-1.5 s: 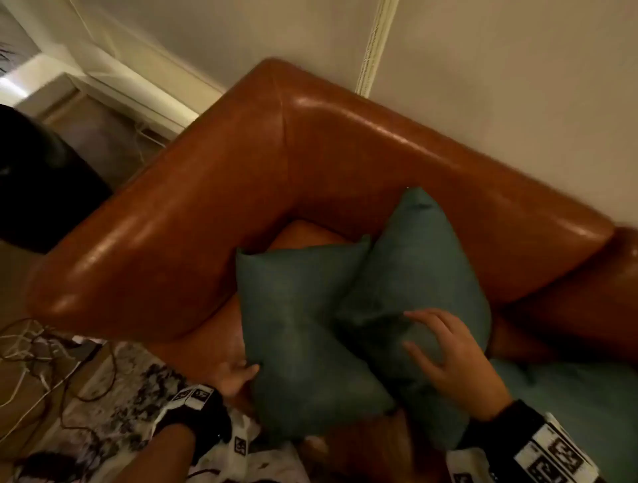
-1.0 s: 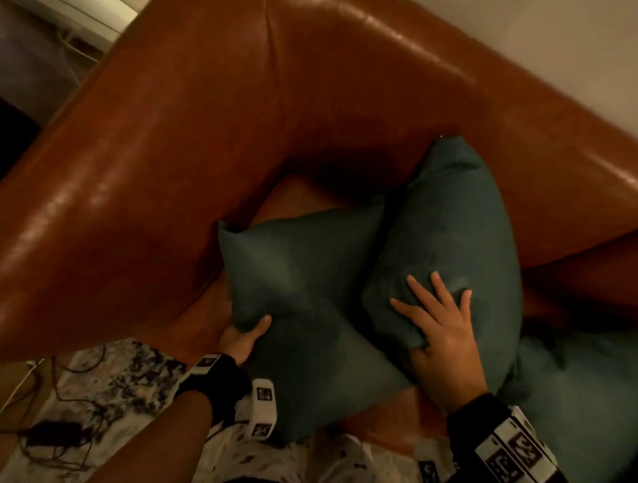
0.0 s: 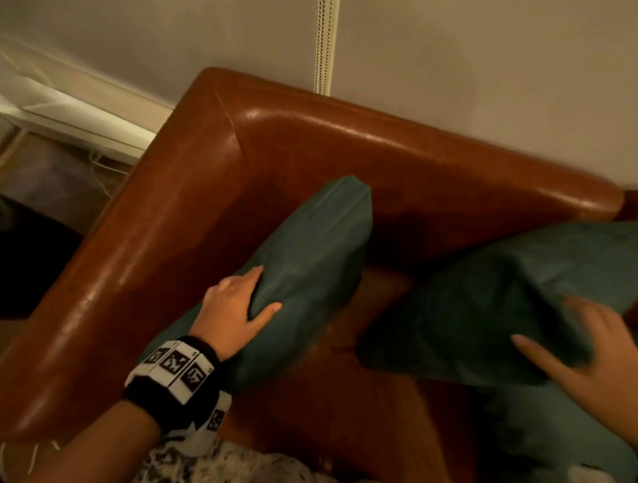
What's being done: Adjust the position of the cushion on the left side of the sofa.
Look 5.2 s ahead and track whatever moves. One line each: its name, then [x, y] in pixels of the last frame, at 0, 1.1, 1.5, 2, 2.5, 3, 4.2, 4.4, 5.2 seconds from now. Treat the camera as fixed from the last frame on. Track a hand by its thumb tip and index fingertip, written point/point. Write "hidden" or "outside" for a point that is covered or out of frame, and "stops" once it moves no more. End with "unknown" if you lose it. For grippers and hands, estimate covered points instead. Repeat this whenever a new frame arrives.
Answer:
teal square cushion: hidden [236, 310] [236, 309] [226, 306] [234, 293] stops
teal square cushion: hidden [355, 290] [355, 290] [355, 290] [355, 290] [452, 290] [566, 259] [487, 268] [471, 277]

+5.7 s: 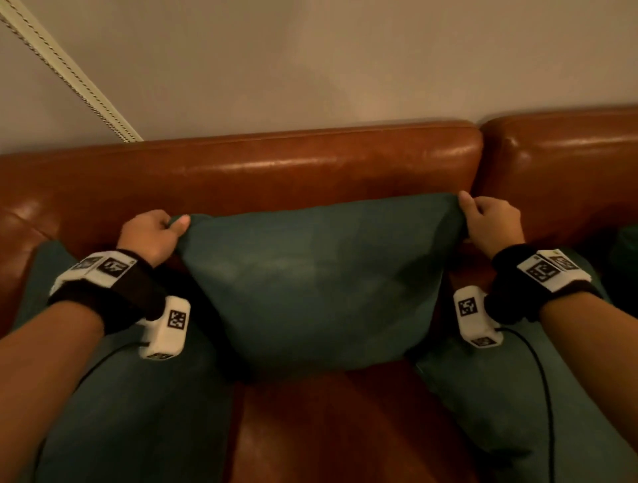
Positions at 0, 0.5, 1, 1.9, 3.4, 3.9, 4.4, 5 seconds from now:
teal square cushion: [120, 393] [120, 393] [120, 393] [120, 393] [120, 393] outside outside outside
teal square cushion: [324, 282] [324, 278] [332, 283] [320, 283] [339, 255] stops
left hand: [186, 217]/[172, 238] [280, 255]/[280, 234] [248, 259]/[221, 231] [188, 209]/[191, 236] outside/[150, 481] outside outside outside
right hand: [462, 189]/[464, 223] [312, 272]/[308, 243] [408, 231]/[426, 200] [440, 182]/[441, 198] [182, 313]/[192, 293] [94, 311]/[129, 290] outside/[9, 309] [32, 262]/[58, 277]

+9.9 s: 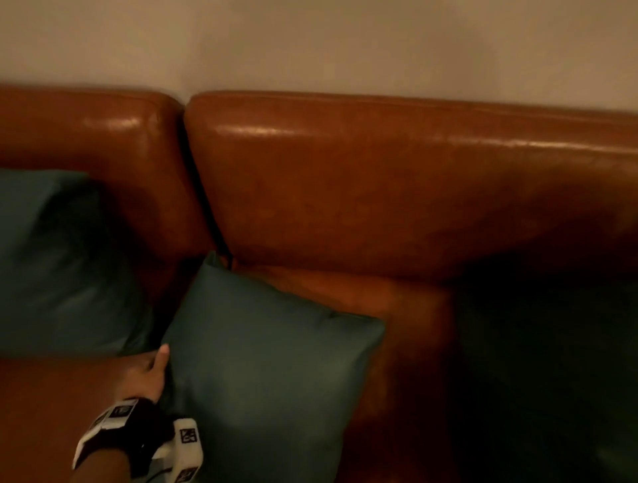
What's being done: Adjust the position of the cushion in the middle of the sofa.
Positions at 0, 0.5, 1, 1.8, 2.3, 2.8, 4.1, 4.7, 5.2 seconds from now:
teal square cushion: hidden hidden hidden [372, 280] [371, 283] [366, 283] [372, 276] [359, 278] [363, 277]

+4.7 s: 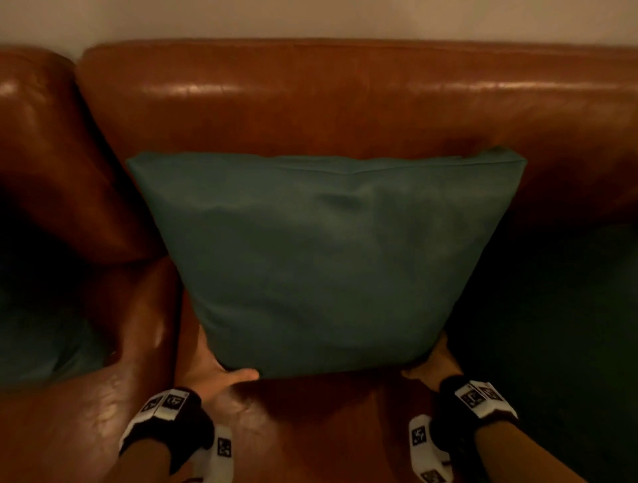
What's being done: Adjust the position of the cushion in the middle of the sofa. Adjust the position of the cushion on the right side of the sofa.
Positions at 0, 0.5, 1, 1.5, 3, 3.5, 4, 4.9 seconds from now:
teal square cushion: [327, 259] [333, 257] [326, 260] [326, 266] [258, 222] stops
teal square cushion: [558, 334] [558, 334] [558, 334] [558, 334] hidden hidden hidden [587, 396]
left hand: [264, 381]/[217, 308] [213, 352]/[215, 346] [245, 293]/[211, 236] [209, 176]/[193, 144] unknown
right hand: [394, 367]/[436, 321] [430, 349]/[434, 345] [401, 285]/[396, 270] [487, 157]/[510, 145] unknown

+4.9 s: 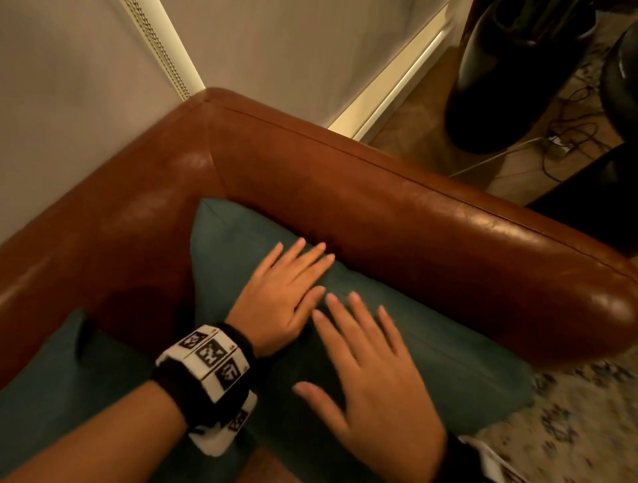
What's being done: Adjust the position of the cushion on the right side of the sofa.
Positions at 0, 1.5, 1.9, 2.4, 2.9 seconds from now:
teal square cushion: [344, 349] [336, 355] [345, 345] [326, 343] [333, 349]
left hand: [321, 285]/[327, 260] [210, 213]/[202, 216] [218, 193]/[210, 209] [336, 261]/[342, 251] [225, 214]/[213, 210]
right hand: [308, 373]/[323, 319] [513, 334]/[505, 383] [512, 350]/[487, 369] [330, 301]/[344, 253] [476, 376]/[486, 389]

